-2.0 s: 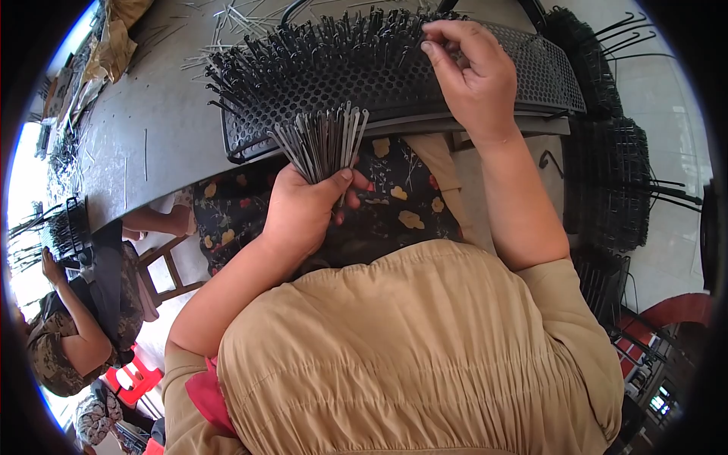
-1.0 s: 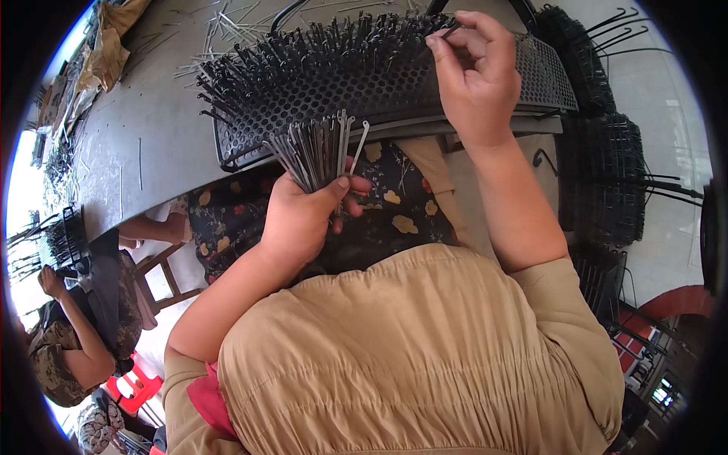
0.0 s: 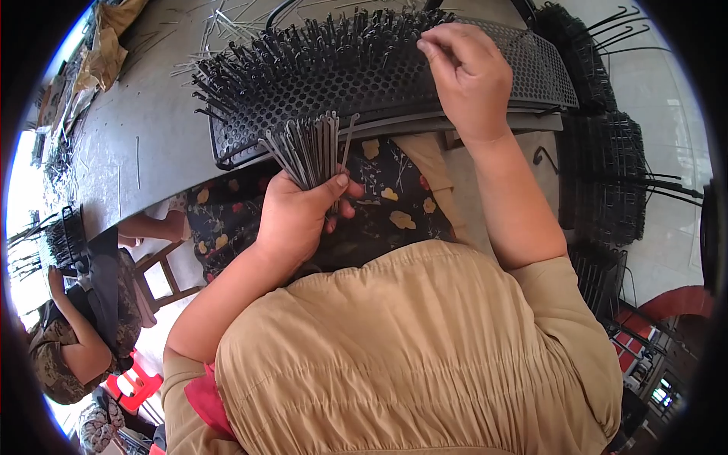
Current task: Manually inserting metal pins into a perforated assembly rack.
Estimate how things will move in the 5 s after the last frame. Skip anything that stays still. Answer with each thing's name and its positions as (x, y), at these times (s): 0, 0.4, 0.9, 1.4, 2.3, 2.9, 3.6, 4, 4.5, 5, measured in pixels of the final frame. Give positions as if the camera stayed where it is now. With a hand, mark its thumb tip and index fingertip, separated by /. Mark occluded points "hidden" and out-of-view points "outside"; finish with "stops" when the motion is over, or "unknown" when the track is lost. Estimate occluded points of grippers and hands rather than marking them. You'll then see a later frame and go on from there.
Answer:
bundle of metal pins: (309, 155) (322, 155) (321, 156) (321, 153) (287, 149) (201, 194) (205, 193) (208, 190) (209, 194) (218, 191)
metal pin: (348, 140) (369, 160) (440, 39) hidden hidden hidden hidden hidden hidden hidden
metal pin: hidden hidden hidden hidden (326, 133) (197, 101) hidden hidden hidden hidden
metal pin: hidden hidden hidden hidden hidden hidden hidden hidden (227, 171) (233, 82)
left hand: (342, 175)/(345, 173) (353, 184)/(360, 176) (350, 181)/(355, 172) (348, 174)/(355, 169) (318, 170)/(325, 160) (228, 200)/(231, 192) (230, 199)/(236, 192) (235, 195)/(241, 189) (236, 196)/(244, 190) (243, 196)/(250, 192)
right hand: (429, 41)/(433, 32) (380, 127)/(374, 109) (446, 38)/(454, 31) (382, 134)/(382, 121) (332, 141)/(331, 125) (213, 108)/(183, 75) (214, 137)/(200, 131) (224, 104)/(220, 64) (222, 158)/(216, 134) (243, 81)/(230, 67)

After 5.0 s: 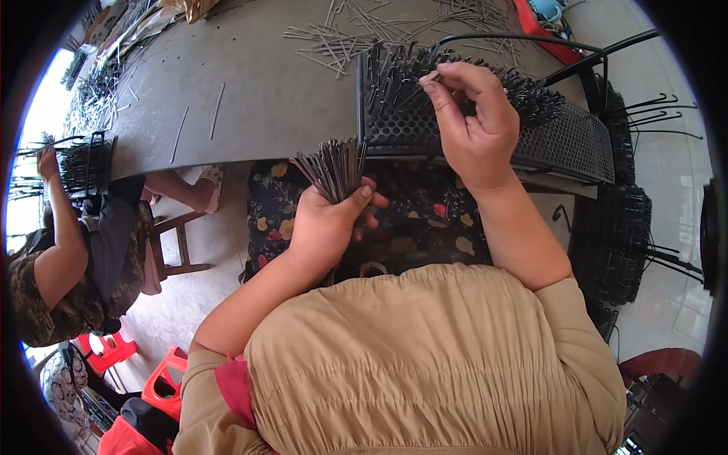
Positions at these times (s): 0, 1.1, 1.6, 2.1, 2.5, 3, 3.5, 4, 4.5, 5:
bundle of metal pins: (334, 172) (340, 170) (344, 168) (340, 171) (347, 178) (343, 173) (350, 168) (375, 165) (356, 163) (377, 164)
metal pin: hidden hidden hidden hidden (382, 164) (407, 162) (415, 95) hidden hidden hidden
metal pin: hidden hidden hidden hidden hidden (393, 160) (399, 156) (466, 89) hidden hidden
metal pin: hidden hidden hidden hidden hidden hidden hidden hidden (410, 162) (468, 80)
left hand: (366, 186)/(369, 184) (371, 186)/(373, 186) (375, 186)/(379, 185) (373, 187)/(377, 185) (384, 191)/(391, 186) (379, 185)/(381, 184) (385, 182)/(387, 183) (402, 188)/(407, 187) (392, 183)/(396, 177) (399, 186)/(405, 188)
right hand: (433, 84)/(443, 69) (411, 89)/(415, 78) (402, 101)/(389, 82) (401, 109)/(395, 94) (390, 161)/(388, 150) (433, 118)/(436, 99) (427, 96)/(427, 91) (461, 89)/(481, 67) (425, 138)/(427, 122) (459, 84)/(485, 72)

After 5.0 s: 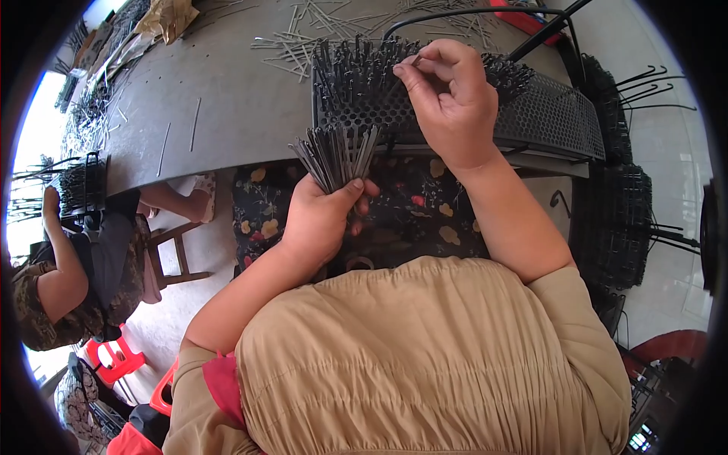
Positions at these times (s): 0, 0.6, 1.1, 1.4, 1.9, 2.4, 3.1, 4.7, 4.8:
bundle of metal pins: (337, 159) (331, 158) (337, 157) (333, 157) (340, 154) (342, 156) (348, 155) stops
left hand: (360, 179)/(367, 180) (360, 178)/(365, 173) (362, 175)/(368, 167) (359, 173)/(365, 166) (366, 173)/(371, 170) (368, 174)/(373, 173) (375, 175)/(378, 169) (380, 171)/(386, 172) (379, 172)/(386, 173)
right hand: (404, 68)/(425, 51) (393, 111)/(396, 105) (416, 71)/(438, 47) (405, 74)/(421, 54) (400, 117)/(402, 107) (429, 75)/(450, 51) (447, 73)/(471, 52) (449, 79)/(475, 62) (445, 80)/(467, 64)

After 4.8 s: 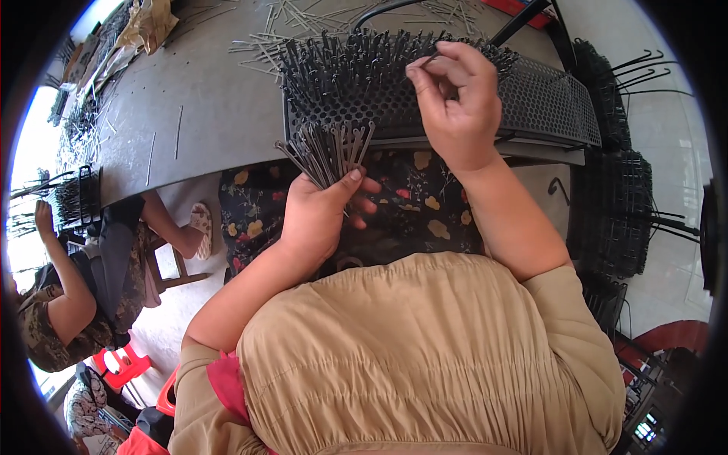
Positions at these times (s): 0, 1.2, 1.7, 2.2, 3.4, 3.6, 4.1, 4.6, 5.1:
bundle of metal pins: (329, 156) (353, 132) (314, 155) (331, 155) (351, 175) (346, 174) (342, 178) (332, 177) (326, 179)
metal pin: hidden hidden hidden hidden (384, 169) (396, 153) (444, 56) hidden hidden
left hand: (356, 169)/(365, 170) (382, 153)/(386, 153) (342, 166)/(350, 167) (360, 170)/(364, 172) (379, 191)/(384, 191) (378, 184)/(384, 183) (366, 196)/(368, 194) (354, 195)/(357, 193) (349, 196)/(350, 197)
right hand: (419, 69)/(441, 51) (422, 72)/(425, 61) (381, 97)/(384, 90) (419, 71)/(422, 61) (393, 166)/(390, 145) (401, 152)/(401, 147) (448, 59)/(464, 41) (438, 70)/(440, 61) (418, 74)/(412, 62)

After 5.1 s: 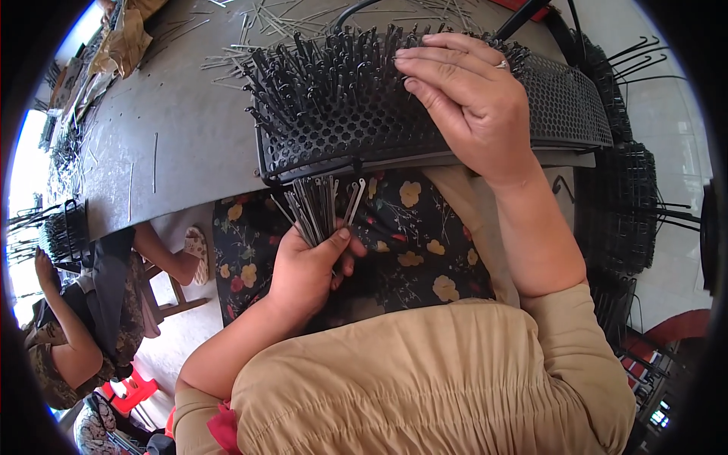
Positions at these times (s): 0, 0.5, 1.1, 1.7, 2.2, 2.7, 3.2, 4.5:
bundle of metal pins: (316, 212) (318, 219) (318, 226) (362, 187) (346, 180) (347, 180) (353, 180) (382, 185)
metal pin: hidden hidden hidden (416, 178) (409, 175) (464, 75) hidden hidden
left hand: (344, 229)/(345, 230) (347, 236)/(348, 234) (349, 245)/(349, 244) (403, 207)/(409, 206) (389, 196)/(391, 193) (386, 200)/(391, 200) (397, 198)/(401, 193) (420, 203)/(423, 206)
right hand: (416, 80)/(407, 65) (439, 202)/(453, 201) (527, 203)/(534, 202) (409, 202)/(407, 201) (407, 162)/(406, 144) (471, 51)/(499, 42) (409, 187)/(405, 149) (445, 173)/(446, 152)

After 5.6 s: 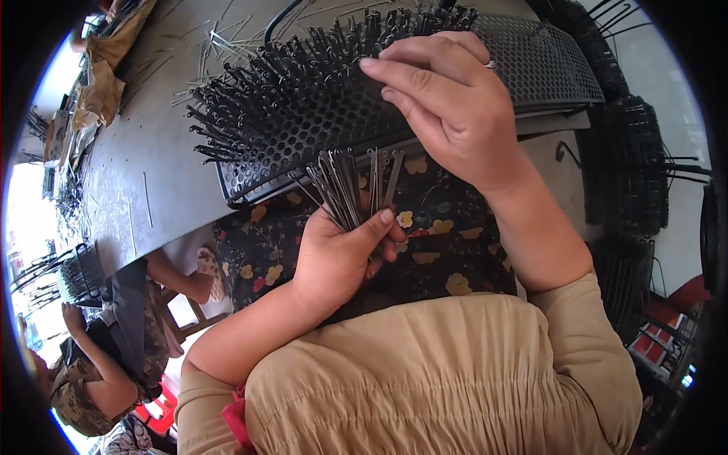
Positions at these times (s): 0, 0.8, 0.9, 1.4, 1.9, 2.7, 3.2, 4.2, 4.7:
bundle of metal pins: (350, 191) (321, 199) (321, 196) (315, 202) (326, 196) (336, 193) (336, 193) (342, 198) (342, 195)
metal pin: (392, 179) (376, 181) (385, 178) (414, 119) (390, 69) hidden hidden hidden hidden
metal pin: hidden hidden hidden (373, 173) (383, 172) (409, 65) hidden hidden hidden
metal pin: hidden hidden hidden hidden hidden (377, 174) (430, 123) hidden hidden
metal pin: hidden hidden hidden hidden hidden hidden hidden (388, 180) (495, 67)
left hand: (386, 211)/(389, 213) (365, 213)/(373, 211) (368, 212)/(373, 208) (356, 216)/(359, 215) (365, 211)/(368, 213) (374, 210)/(380, 199) (377, 209)/(385, 207) (380, 203)/(396, 211) (377, 208)/(381, 209)
right hand: (392, 86)/(365, 65) (375, 175)/(370, 152) (381, 168)/(379, 149) (443, 74)/(473, 34) (403, 65)/(400, 57) (418, 59)/(413, 44) (451, 87)/(460, 74) (390, 197)/(386, 187) (495, 59)/(534, 43)

